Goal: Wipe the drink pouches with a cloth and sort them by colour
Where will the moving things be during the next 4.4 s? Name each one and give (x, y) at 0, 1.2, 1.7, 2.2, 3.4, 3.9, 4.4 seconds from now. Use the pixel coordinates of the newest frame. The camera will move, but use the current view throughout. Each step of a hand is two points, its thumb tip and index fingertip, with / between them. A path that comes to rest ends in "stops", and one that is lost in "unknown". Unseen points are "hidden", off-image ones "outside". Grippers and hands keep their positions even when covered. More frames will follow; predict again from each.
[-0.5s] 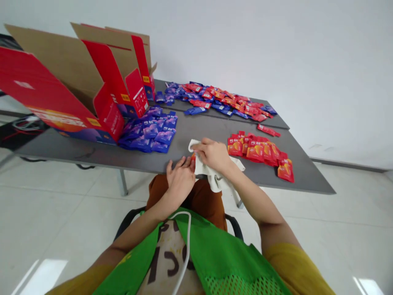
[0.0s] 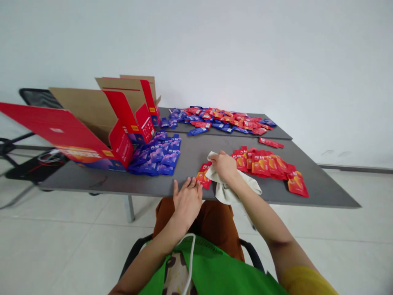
white cloth: (228, 187) (230, 200) (228, 201) (229, 203) (232, 189) (233, 186) (214, 189)
red drink pouch: (204, 175) hidden (239, 164) (238, 163) (235, 158) stops
blue drink pouch: (196, 131) (196, 131) (196, 131) (196, 131) (203, 131) (201, 158) hidden
right hand: (213, 159)/(210, 159) (207, 176)/(204, 173) (206, 177)/(202, 174) (207, 176)/(203, 171) (230, 157)/(226, 160) (231, 154)/(231, 153) (195, 163)/(193, 158)

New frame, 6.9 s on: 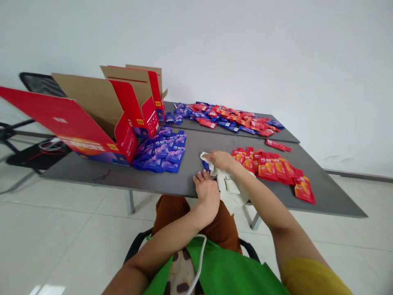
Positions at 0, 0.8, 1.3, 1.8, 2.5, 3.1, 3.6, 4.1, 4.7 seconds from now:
white cloth: (230, 184) (245, 192) (212, 201) (229, 197) (217, 203) (220, 197) (222, 202) (224, 201) (226, 200)
blue drink pouch: (206, 166) (209, 158) (217, 169) (203, 173) (204, 175) (203, 176) (208, 180) (201, 176) (152, 149)
left hand: (210, 181)/(210, 173) (210, 169)/(208, 160) (202, 170)/(202, 170) (199, 179)/(205, 174) (200, 179)/(202, 178) (199, 180)/(202, 177) (209, 191)/(209, 184) (191, 175)/(191, 179) (158, 143)/(155, 143)
right hand: (209, 158)/(204, 156) (242, 174)/(235, 164) (195, 169)/(189, 163) (214, 165)/(212, 163) (206, 175)/(203, 169) (214, 172)/(207, 167) (217, 175)/(212, 174) (224, 173)/(221, 169) (224, 173)/(221, 169)

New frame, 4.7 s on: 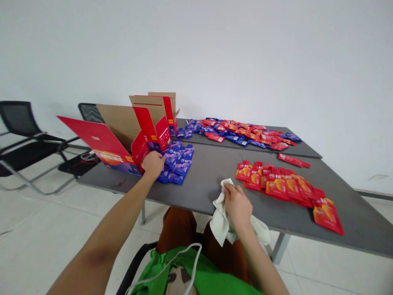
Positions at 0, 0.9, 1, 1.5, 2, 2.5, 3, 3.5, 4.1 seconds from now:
white cloth: (228, 219) (218, 219) (217, 213) (214, 203) (218, 214) (228, 214) (230, 213) (232, 209) (243, 215)
red drink pouch: (214, 137) (214, 137) (214, 137) (222, 138) (210, 155) (210, 185) (207, 181) (210, 193) (210, 179)
left hand: (167, 157)/(164, 157) (197, 137)/(194, 135) (206, 136)/(204, 133) (217, 140)/(222, 136) (209, 150)/(212, 151) (217, 179)/(226, 175) (213, 196)/(205, 178) stops
right hand: (227, 189)/(225, 185) (218, 188)/(216, 185) (219, 188)/(215, 185) (218, 191)/(213, 187) (218, 189)/(215, 186) (231, 188)/(230, 176) (216, 180)/(224, 171) (208, 174)/(212, 170) (210, 195)/(209, 190)

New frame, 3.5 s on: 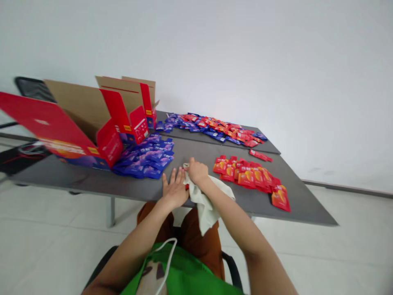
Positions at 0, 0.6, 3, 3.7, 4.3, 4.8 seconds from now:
white cloth: (207, 201) (216, 205) (194, 203) (197, 206) (192, 209) (196, 203)
red drink pouch: (187, 187) (187, 174) (195, 175) (196, 170) (187, 174) (179, 178)
left hand: (187, 188)/(184, 172) (189, 189)/(184, 173) (180, 177)/(180, 178) (179, 176)/(181, 175) (172, 176)/(177, 174) (179, 178)/(176, 172)
right hand: (185, 168)/(190, 164) (187, 189)/(186, 184) (172, 177)/(174, 175) (173, 184)/(173, 180) (178, 177)/(176, 173) (192, 167)/(196, 163)

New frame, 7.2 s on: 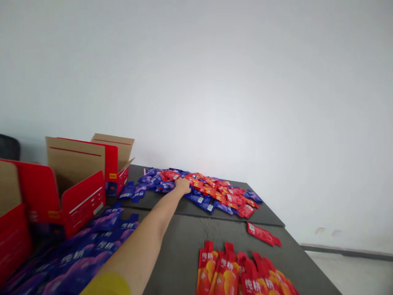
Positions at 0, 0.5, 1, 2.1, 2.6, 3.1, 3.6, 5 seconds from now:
red drink pouch: hidden (172, 187) (136, 289) outside outside outside outside outside
red drink pouch: (195, 183) (194, 211) stops
left hand: (192, 190)/(189, 184) (178, 193)/(179, 195) outside outside outside outside outside outside

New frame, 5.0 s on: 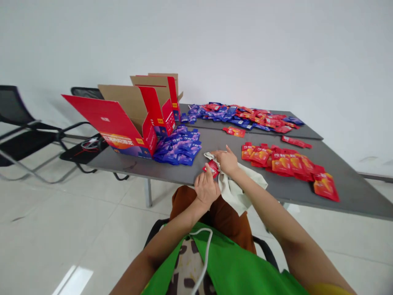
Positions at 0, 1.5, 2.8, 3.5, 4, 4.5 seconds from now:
white cloth: (238, 187) (247, 183) (240, 190) (241, 191) (245, 191) (236, 168)
red drink pouch: (212, 169) (229, 161) (277, 150) (269, 148) stops
red drink pouch: (234, 131) (234, 131) (234, 131) (238, 132) (222, 148) (219, 148)
left hand: (213, 181)/(206, 165) (213, 175)/(212, 167) (258, 157)/(265, 155) (235, 135)/(240, 130) (220, 145)/(227, 150) (218, 160)/(220, 153)
right hand: (217, 157)/(209, 153) (229, 172)/(218, 163) (217, 174)/(215, 173) (220, 169)/(216, 165) (221, 168)/(216, 163) (255, 132)/(252, 123)

